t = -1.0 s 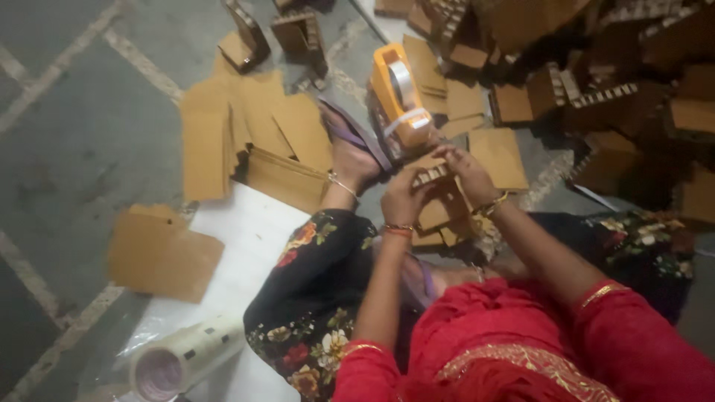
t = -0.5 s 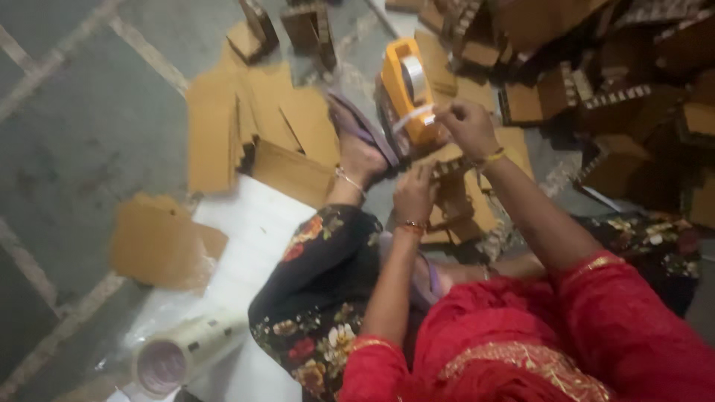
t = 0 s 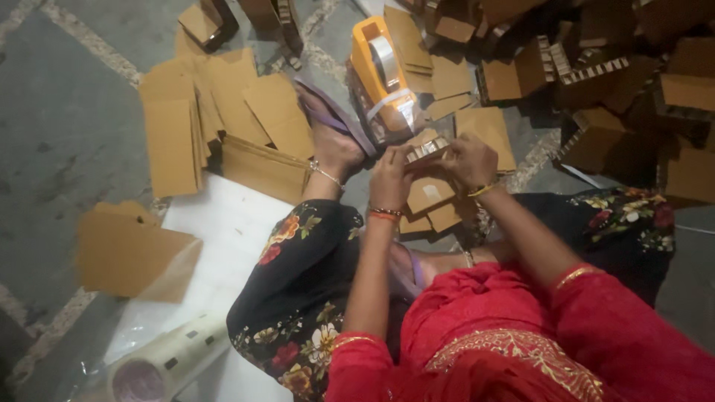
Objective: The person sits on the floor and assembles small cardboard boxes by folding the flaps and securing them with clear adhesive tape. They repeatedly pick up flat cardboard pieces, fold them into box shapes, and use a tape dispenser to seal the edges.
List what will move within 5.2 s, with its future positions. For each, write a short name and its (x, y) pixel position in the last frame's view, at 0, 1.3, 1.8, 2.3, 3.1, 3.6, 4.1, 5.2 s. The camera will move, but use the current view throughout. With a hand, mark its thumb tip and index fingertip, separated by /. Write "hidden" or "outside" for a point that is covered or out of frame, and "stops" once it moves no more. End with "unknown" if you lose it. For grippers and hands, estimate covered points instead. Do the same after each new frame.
L-shaped honeycomb cardboard piece: (428, 168) (448, 177) (424, 179) (430, 172) (431, 174) (459, 174) (481, 217) (444, 178)
left hand: (412, 171)/(410, 145) (433, 192)/(441, 166) (408, 179)/(409, 155) (414, 175)/(415, 152) (412, 175)/(410, 154) (440, 189)/(446, 172) (439, 188)/(442, 178) (407, 181)/(396, 155)
right hand: (435, 162)/(449, 152) (458, 155)/(453, 134) (429, 172)/(422, 163) (393, 91)/(404, 90) (424, 140)/(423, 125) (448, 156)/(440, 156) (502, 211)/(494, 180) (470, 182)/(458, 177)

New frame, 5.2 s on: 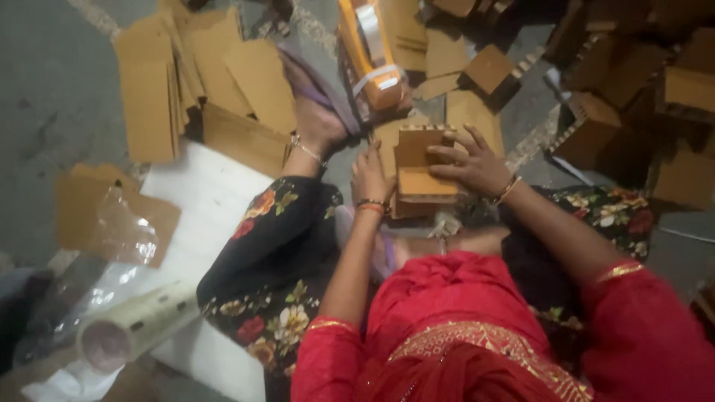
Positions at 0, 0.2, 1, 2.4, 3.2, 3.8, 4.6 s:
L-shaped honeycomb cardboard piece: (426, 166) (425, 157) (421, 182) (417, 170) (409, 180) (415, 160) (412, 154)
flat brown cardboard sheet: (474, 117) (474, 117) (474, 117) (467, 109) (433, 158) (415, 183) (416, 174)
left hand: (389, 166)/(379, 139) (392, 170)/(379, 139) (382, 154)/(373, 137) (396, 173)/(399, 151) (399, 163)/(398, 145) (399, 172)/(397, 147) (391, 160)/(389, 137)
right hand: (450, 172)/(438, 165) (458, 149)/(449, 148) (441, 167)/(433, 149) (450, 145)/(465, 119) (430, 199)/(441, 171) (421, 184)/(418, 166) (420, 85)/(420, 74)

